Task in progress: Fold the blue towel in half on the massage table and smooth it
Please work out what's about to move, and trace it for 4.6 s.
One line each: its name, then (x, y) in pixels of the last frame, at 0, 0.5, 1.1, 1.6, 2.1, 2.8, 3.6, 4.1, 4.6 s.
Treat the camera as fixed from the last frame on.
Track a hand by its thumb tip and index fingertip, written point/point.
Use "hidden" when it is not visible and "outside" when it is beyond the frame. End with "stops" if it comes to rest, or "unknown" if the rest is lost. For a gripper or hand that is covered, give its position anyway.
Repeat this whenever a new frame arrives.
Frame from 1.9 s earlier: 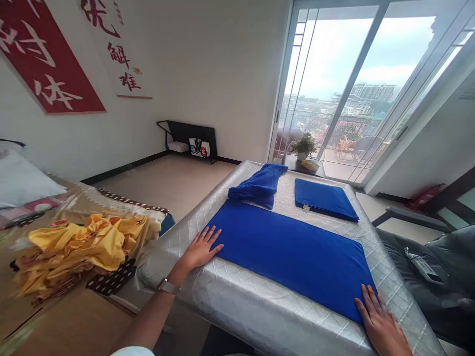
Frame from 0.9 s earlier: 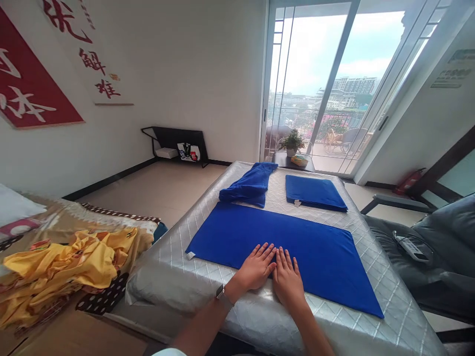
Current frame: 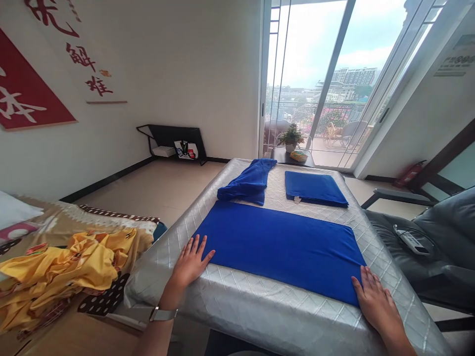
left hand: (213, 251)/(205, 236) (194, 248)/(191, 241) (187, 249)/(190, 244) (184, 250)/(190, 247) (190, 248)/(194, 243) (278, 221)/(277, 213) (226, 209)/(224, 203) (227, 209)/(223, 203) (252, 211)/(252, 208)
right hand: (354, 286)/(355, 272) (372, 285)/(382, 288) (381, 288)/(385, 305) (388, 292)/(391, 302) (370, 285)/(370, 281) (274, 225)/(274, 215) (341, 232)/(346, 226) (340, 232)/(345, 226) (315, 226)/(315, 219)

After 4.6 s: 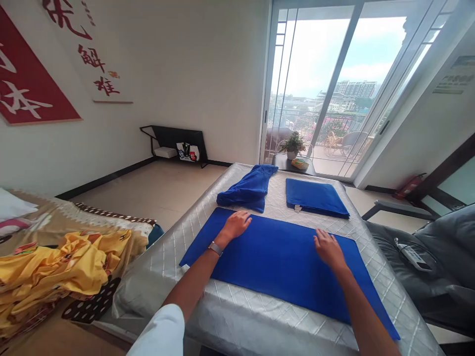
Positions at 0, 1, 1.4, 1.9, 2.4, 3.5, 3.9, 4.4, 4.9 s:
left hand: (251, 218)/(252, 215) (241, 220)/(241, 212) (223, 215)/(220, 208) (243, 219)/(241, 212) (281, 234)/(281, 225) (274, 237)/(272, 225) (269, 244)/(266, 230) (210, 235)/(204, 224) (279, 279)/(279, 257)
right hand: (316, 237)/(316, 229) (324, 241)/(327, 233) unknown

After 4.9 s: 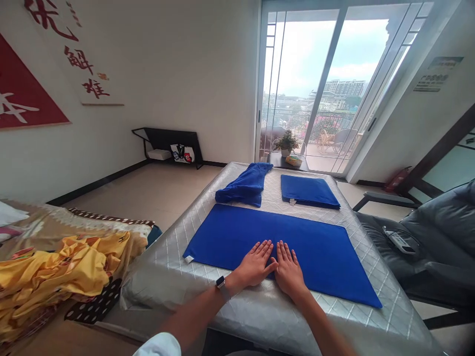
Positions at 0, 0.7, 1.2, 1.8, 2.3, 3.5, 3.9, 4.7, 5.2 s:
left hand: (277, 264)/(277, 245) (210, 244)/(202, 231) (262, 250)/(258, 233) (263, 257)/(263, 238) (212, 243)/(202, 229) (256, 248)/(253, 232) (208, 242)/(201, 229) (277, 243)/(275, 228) (264, 237)/(258, 225)
right hand: (272, 258)/(275, 244) (351, 276)/(360, 266) (294, 255)/(298, 242) (289, 260)/(293, 246) (343, 271)/(351, 260) (295, 254)/(298, 241) (347, 271)/(352, 259) (273, 239)/(277, 228) (286, 240)/(290, 229)

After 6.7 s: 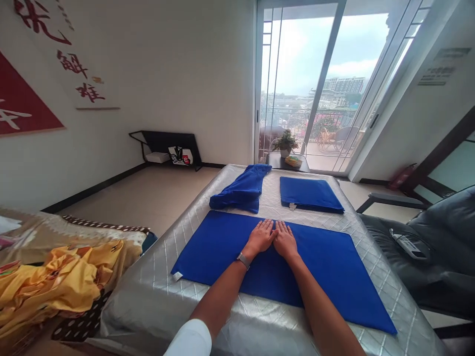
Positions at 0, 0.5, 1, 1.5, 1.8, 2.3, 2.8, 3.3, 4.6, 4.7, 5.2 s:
left hand: (277, 233)/(274, 224) (270, 231)/(267, 220) (220, 217)/(215, 211) (221, 217)/(215, 211) (222, 216)/(218, 210) (276, 228)/(276, 221) (276, 230)/(274, 222) (235, 222)/(236, 214) (274, 226)/(275, 221) stops
right hand: (275, 234)/(275, 223) (279, 233)/(281, 223) (339, 242)/(345, 235) (338, 242)/(344, 235) (337, 240)/(339, 230) (274, 232)/(274, 222) (274, 233)/(275, 223) (318, 238)/(321, 230) (274, 230)/(274, 222) stops

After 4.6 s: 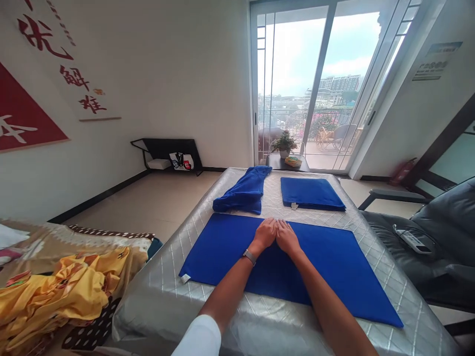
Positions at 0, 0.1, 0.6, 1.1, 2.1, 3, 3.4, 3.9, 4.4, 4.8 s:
left hand: (277, 225)/(278, 220) (277, 227)/(279, 222) (276, 228)/(278, 222) (247, 225)/(246, 217) (245, 222)/(245, 215) (233, 222)/(230, 215) (225, 221)/(220, 214) (278, 247)/(276, 233) (219, 244)/(216, 232) (226, 246)/(220, 233)
right hand: (277, 229)/(276, 221) (277, 231)/(276, 223) (277, 232)/(276, 223) (316, 236)/(316, 226) (319, 232)/(319, 222) (330, 238)/(335, 230) (341, 238)/(346, 231) (275, 246)/(276, 234) (341, 263)/(344, 250) (333, 264)/(338, 251)

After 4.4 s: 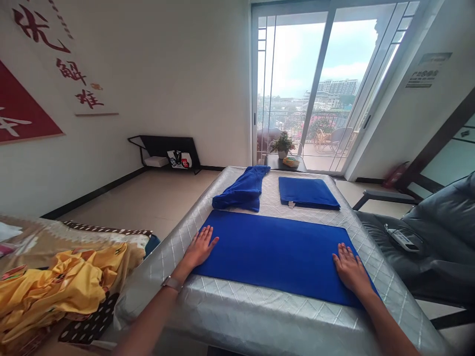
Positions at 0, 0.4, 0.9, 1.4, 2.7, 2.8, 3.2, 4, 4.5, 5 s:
left hand: (218, 239)/(215, 228) (225, 241)/(219, 229) (267, 275)/(266, 253) (203, 252)/(196, 240) (207, 254)/(200, 241) (206, 255)/(197, 242) (206, 254)/(197, 242) (274, 259)/(271, 241) (207, 246)/(200, 234) (208, 245)/(201, 232)
right hand: (335, 258)/(338, 246) (327, 258)/(332, 246) (279, 270)/(283, 253) (356, 282)/(365, 271) (346, 281)/(351, 269) (353, 282)/(360, 270) (353, 279)/(361, 267) (274, 258)/(277, 244) (348, 274)/(353, 262) (347, 270)/(354, 260)

